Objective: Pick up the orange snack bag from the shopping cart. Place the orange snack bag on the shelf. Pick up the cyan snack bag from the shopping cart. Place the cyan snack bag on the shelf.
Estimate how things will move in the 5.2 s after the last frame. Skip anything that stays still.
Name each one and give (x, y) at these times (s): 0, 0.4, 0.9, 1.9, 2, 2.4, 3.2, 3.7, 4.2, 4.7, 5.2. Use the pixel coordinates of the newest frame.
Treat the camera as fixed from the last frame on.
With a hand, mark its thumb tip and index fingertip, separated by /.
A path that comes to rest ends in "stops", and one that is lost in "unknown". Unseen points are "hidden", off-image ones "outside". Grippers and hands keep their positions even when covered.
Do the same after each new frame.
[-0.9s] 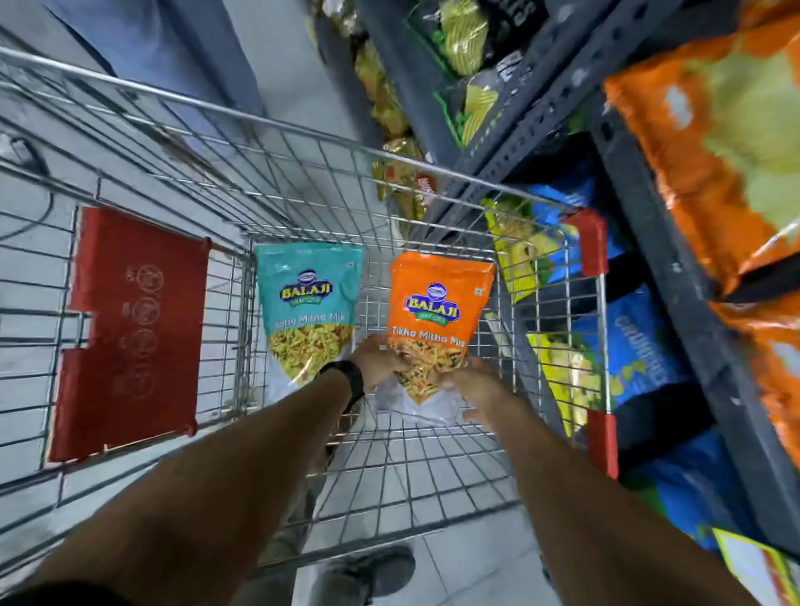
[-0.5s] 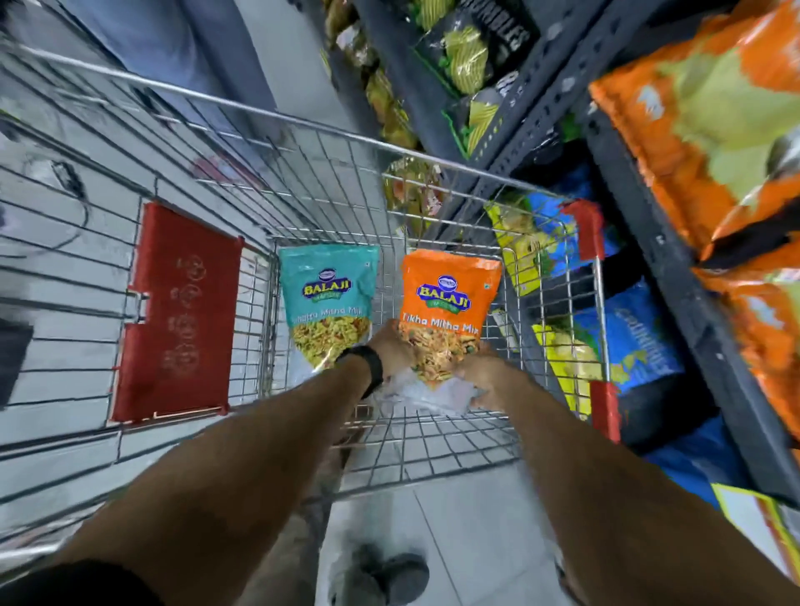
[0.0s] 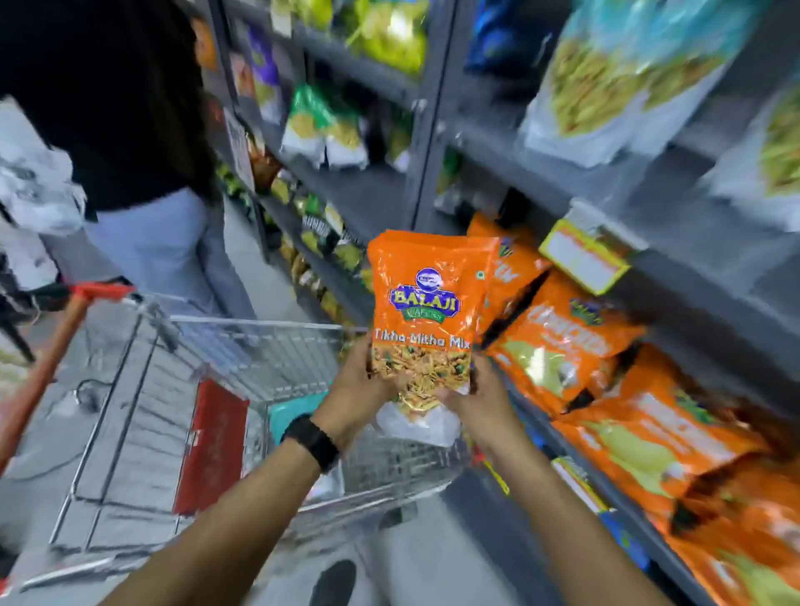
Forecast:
orange Balaji Tikha Mitha Mix bag: (425, 335) outside outside hidden hidden hidden hidden hidden outside stops
cyan Balaji Khatta Mitha Mix bag: (298, 427) (298, 427) (298, 427) (298, 427) (298, 427) (304, 432) (317, 420) (493, 243) outside outside outside
cyan Balaji Khatta Mitha Mix bag: (598, 62) (598, 62) (598, 62) (598, 62) (598, 62) (598, 62) (598, 62) (598, 62) (598, 62) (613, 36) (602, 34)
left hand: (416, 379)/(401, 340) outside outside (394, 407)/(398, 384) (352, 415)/(347, 395) (292, 458)/(287, 451) (308, 456)/(310, 440) (473, 319)/(455, 263) (746, 165)/(742, 93) (643, 124)/(538, 47) (595, 140)/(557, 34)
right hand: (431, 393)/(442, 356) outside outside (443, 424)/(440, 399) (419, 430)/(408, 412) (336, 467)/(344, 454) (330, 455)/(342, 437) (510, 348)/(535, 295) (764, 212)/outside (615, 179)/outside (636, 192)/outside

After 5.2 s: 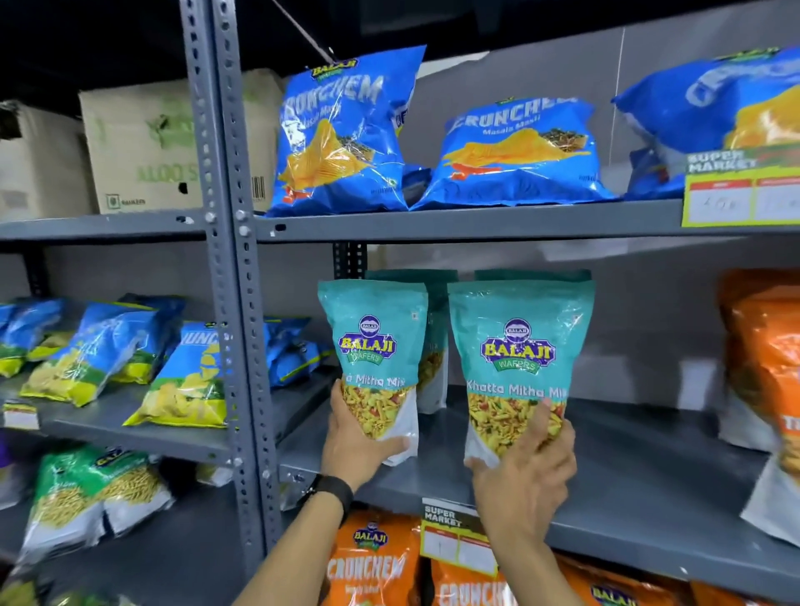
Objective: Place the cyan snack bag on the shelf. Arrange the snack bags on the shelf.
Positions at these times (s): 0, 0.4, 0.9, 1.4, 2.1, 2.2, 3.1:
orange Balaji Tikha Mitha Mix bag: (778, 415) (778, 415) (778, 415) (778, 415) outside outside outside
cyan Balaji Khatta Mitha Mix bag: (374, 370) (381, 371) (394, 365) (485, 371) hidden hidden hidden
left hand: (412, 443)/(342, 377) (421, 441)/(342, 392) (434, 436)/(347, 389) outside/(762, 417) outside outside outside
right hand: (462, 468)/(542, 406) (466, 462)/(540, 402) (460, 461)/(554, 401) outside outside outside outside

